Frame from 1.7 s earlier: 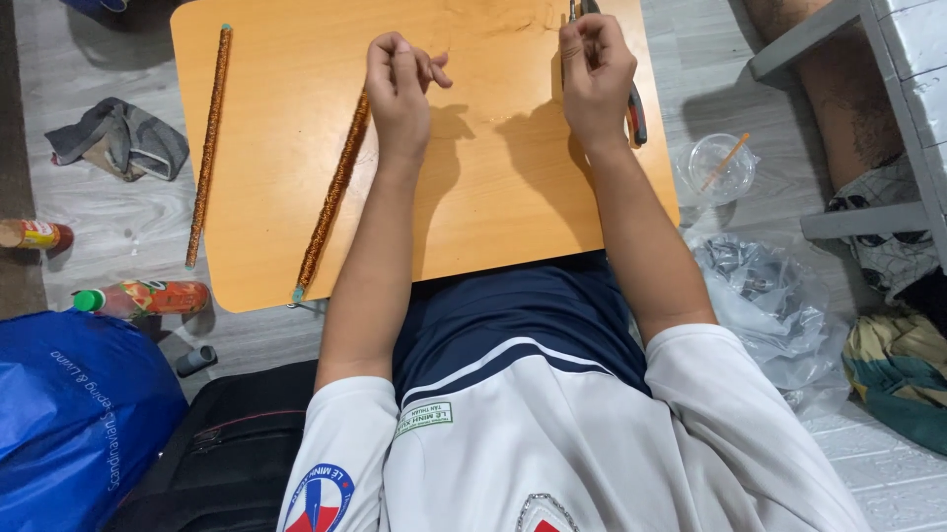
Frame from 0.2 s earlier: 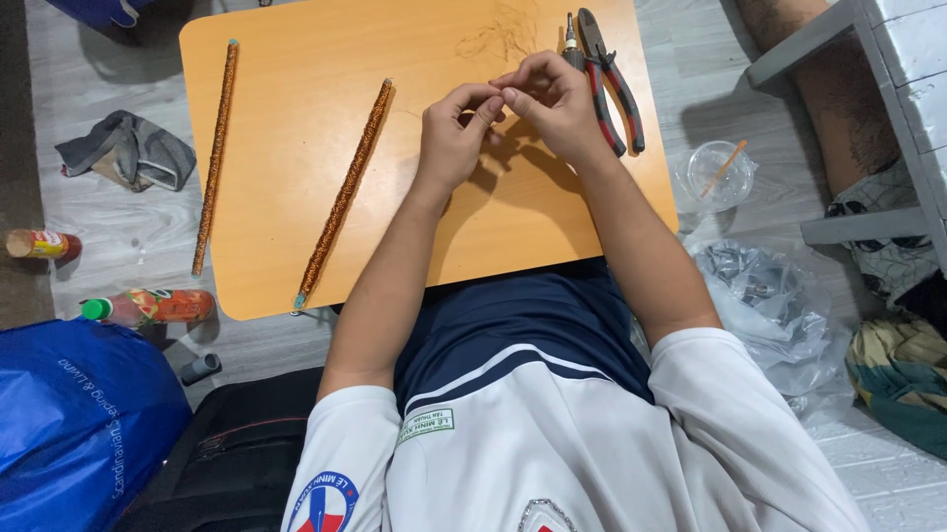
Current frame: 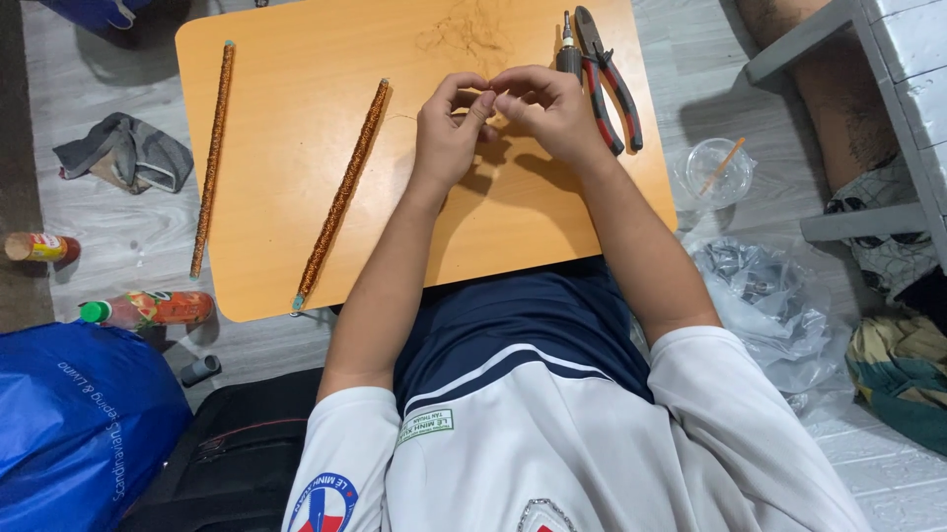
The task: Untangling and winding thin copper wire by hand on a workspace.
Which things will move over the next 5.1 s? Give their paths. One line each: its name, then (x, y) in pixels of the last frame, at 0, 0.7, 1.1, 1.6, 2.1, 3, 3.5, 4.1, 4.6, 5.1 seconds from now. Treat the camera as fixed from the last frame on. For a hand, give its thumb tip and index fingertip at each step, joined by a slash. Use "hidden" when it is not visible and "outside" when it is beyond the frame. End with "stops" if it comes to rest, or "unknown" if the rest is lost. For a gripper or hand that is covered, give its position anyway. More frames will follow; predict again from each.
tangle of thin copper wire: (471, 38) (434, 49) (431, 51) (435, 41) (457, 41) (455, 31) (470, 63) (506, 54) (494, 46) (480, 47)
left hand: (494, 92)/(490, 89) (495, 96)/(491, 98) (487, 95)/(490, 98) (486, 93)/(487, 97) (494, 100)/(498, 99) (492, 107)/(497, 105) (476, 105)/(475, 107) (476, 98)/(480, 100) (491, 96)/(494, 100) (486, 102)/(462, 111)
right hand: (493, 102)/(490, 83) (488, 109)/(487, 91) (500, 90)/(503, 92) (501, 88)/(498, 91) (499, 88)/(499, 92) (503, 91)/(495, 91) (527, 84)/(522, 92) (568, 38)/(560, 42) (528, 71)/(517, 44) (514, 74)/(508, 68)

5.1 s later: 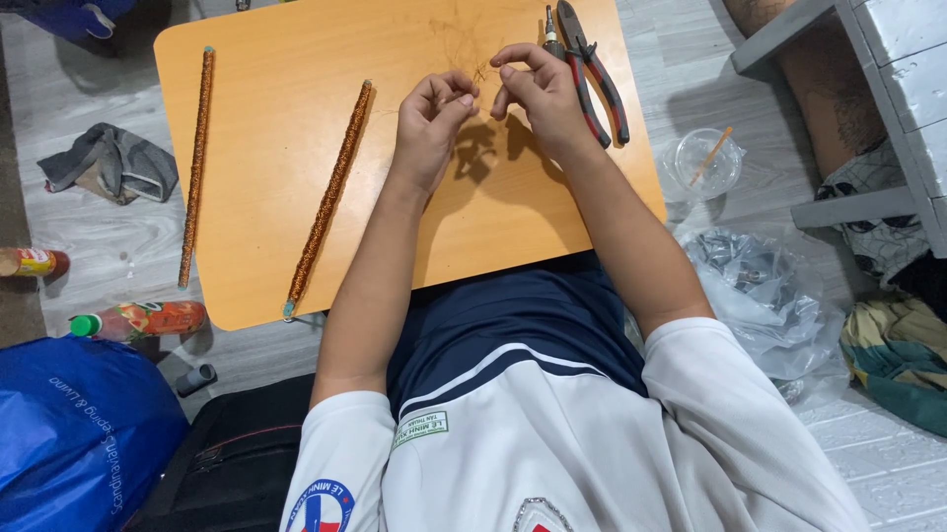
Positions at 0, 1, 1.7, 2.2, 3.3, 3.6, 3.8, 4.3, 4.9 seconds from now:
tangle of thin copper wire: (462, 44) (446, 37) (433, 34) (435, 34) (443, 30) (445, 35) (445, 36) (447, 38) (423, 46)
left hand: (470, 100)/(446, 109) (461, 106)/(450, 108) (474, 104)/(455, 109) (482, 103)/(470, 98) (478, 100)/(476, 99) (477, 98)/(475, 97) (475, 105)/(472, 105) (476, 107)/(475, 106) (441, 94)/(439, 94)
right hand: (497, 70)/(491, 64) (486, 86)/(484, 87) (480, 100)/(483, 99) (487, 92)/(488, 95) (483, 85)/(486, 90) (479, 89)/(481, 94) (479, 96)/(479, 99) (480, 99)/(480, 101) (509, 84)/(506, 90)

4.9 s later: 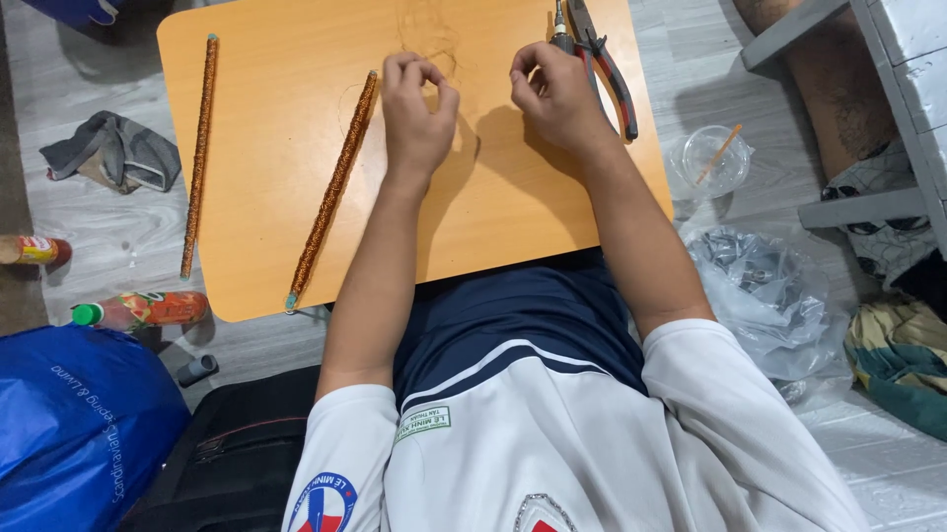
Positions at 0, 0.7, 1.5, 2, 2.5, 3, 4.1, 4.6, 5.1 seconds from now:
tangle of thin copper wire: (429, 37) (463, 42) (484, 18) (496, 37) (490, 53) (494, 20) (520, 24) (604, 7) (519, 31)
thicker rod wound with copper wire: (333, 189) (333, 189) (333, 189) (333, 189) (333, 189) (333, 189) (349, 180) (363, 174) (363, 174)
left hand: (446, 87)/(445, 86) (469, 98)/(479, 99) (470, 85)/(467, 89) (486, 89)/(486, 82) (475, 79)/(476, 84) (488, 93)/(498, 89) (469, 79)/(478, 74) (477, 94)/(475, 99) (449, 80)/(457, 79)
right hand: (515, 76)/(513, 83) (504, 70)/(514, 80) (475, 110)/(488, 109) (480, 92)/(494, 81) (501, 79)/(500, 80) (526, 47)/(493, 57) (615, 9)/(614, 5) (657, 5)/outside (612, 9)/(586, 50)

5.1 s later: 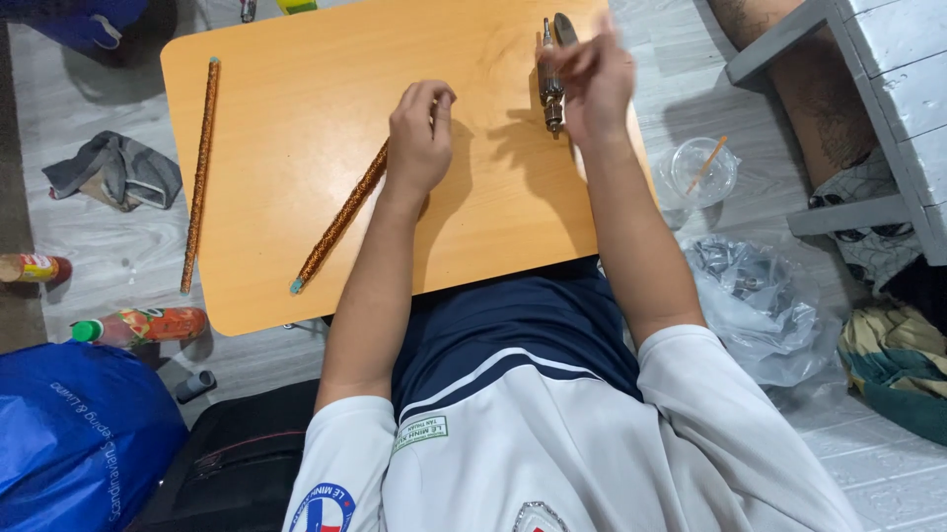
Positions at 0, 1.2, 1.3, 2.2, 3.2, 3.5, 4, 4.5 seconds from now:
tangle of thin copper wire: (511, 52) (456, 51) (457, 39) (551, 28) (507, 51) (483, 44) (504, 44) (461, 43)
left hand: (443, 99)/(451, 97) (478, 106)/(473, 66) (473, 104)/(471, 60) (435, 136)/(453, 134) (496, 120)/(495, 127) (484, 109)/(485, 110) (473, 115)/(474, 111) (473, 117)/(471, 117)
right hand: (598, 31)/(574, 70) (494, 90)/(511, 84) (494, 96)/(502, 90) (561, 38)/(574, 31) (504, 76)/(491, 79) (543, 44)/(535, 83) (490, 94)/(486, 98) (481, 99)/(485, 95)

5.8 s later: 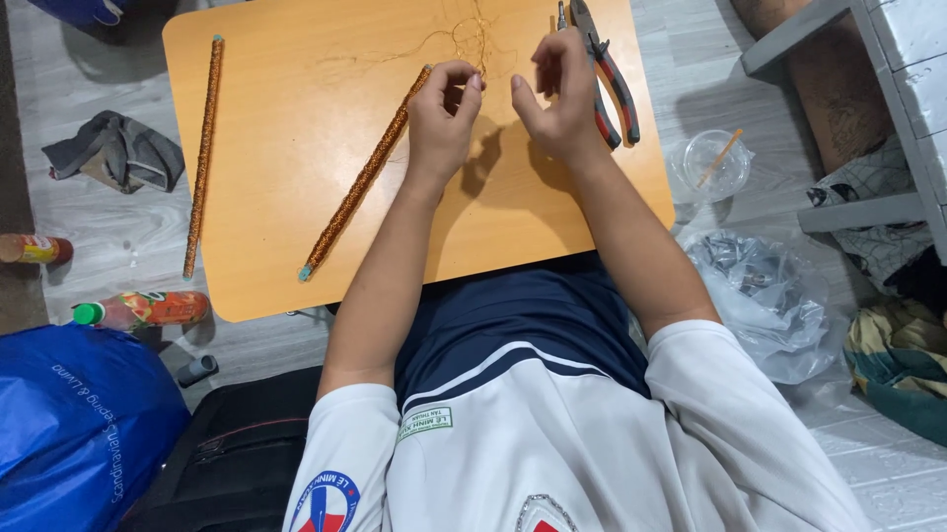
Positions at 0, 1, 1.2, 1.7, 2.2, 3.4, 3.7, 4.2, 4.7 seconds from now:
tangle of thin copper wire: (459, 38) (461, 44) (468, 45) (483, 50) (489, 64) (678, 4) outside outside outside
thicker rod wound with copper wire: (367, 171) (367, 171) (367, 171) (367, 171) (367, 171) (355, 175) (345, 179) (325, 171) (322, 156)
left hand: (480, 80)/(481, 77) (484, 87)/(483, 84) (468, 79)/(467, 71) (426, 75)/(435, 74) (453, 79)/(481, 57) (480, 123)/(434, 88) (432, 78)/(415, 74) (375, 84)/(381, 58) (406, 45)/(413, 27)
right hand: (510, 77)/(526, 64) (506, 86)/(500, 89) (516, 83)/(509, 85) (624, 28)/(622, 34) (508, 84)/(502, 51) (691, 1)/(687, 0) outside outside outside/(619, 1)

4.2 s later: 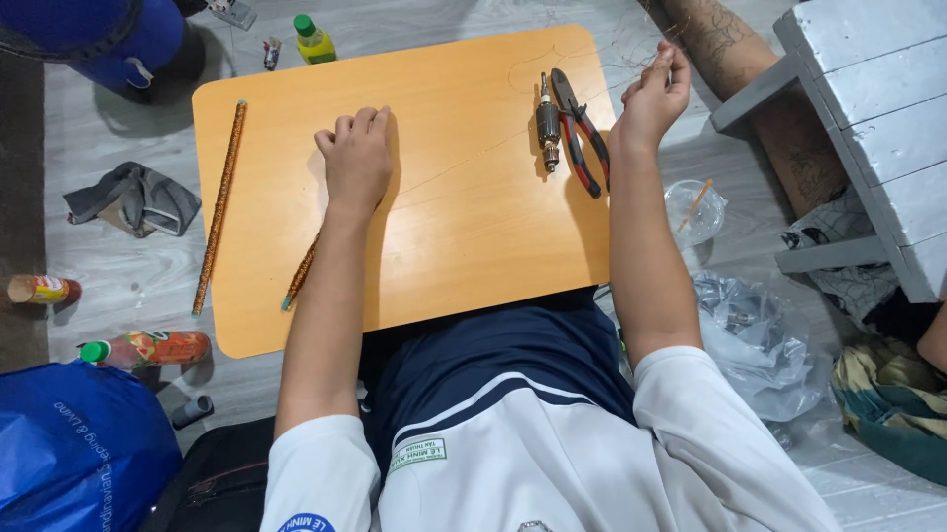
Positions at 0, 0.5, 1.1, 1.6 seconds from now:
tangle of thin copper wire: (651, 41) (598, 37) (494, 72) (519, 70)
left hand: (380, 133)/(386, 110) (409, 100)/(415, 85) (489, 124)/(491, 121) (474, 117)/(479, 110)
right hand: (672, 50)/(659, 44) (606, 58)/(596, 65) (500, 116)/(505, 120) (537, 95)/(536, 95)

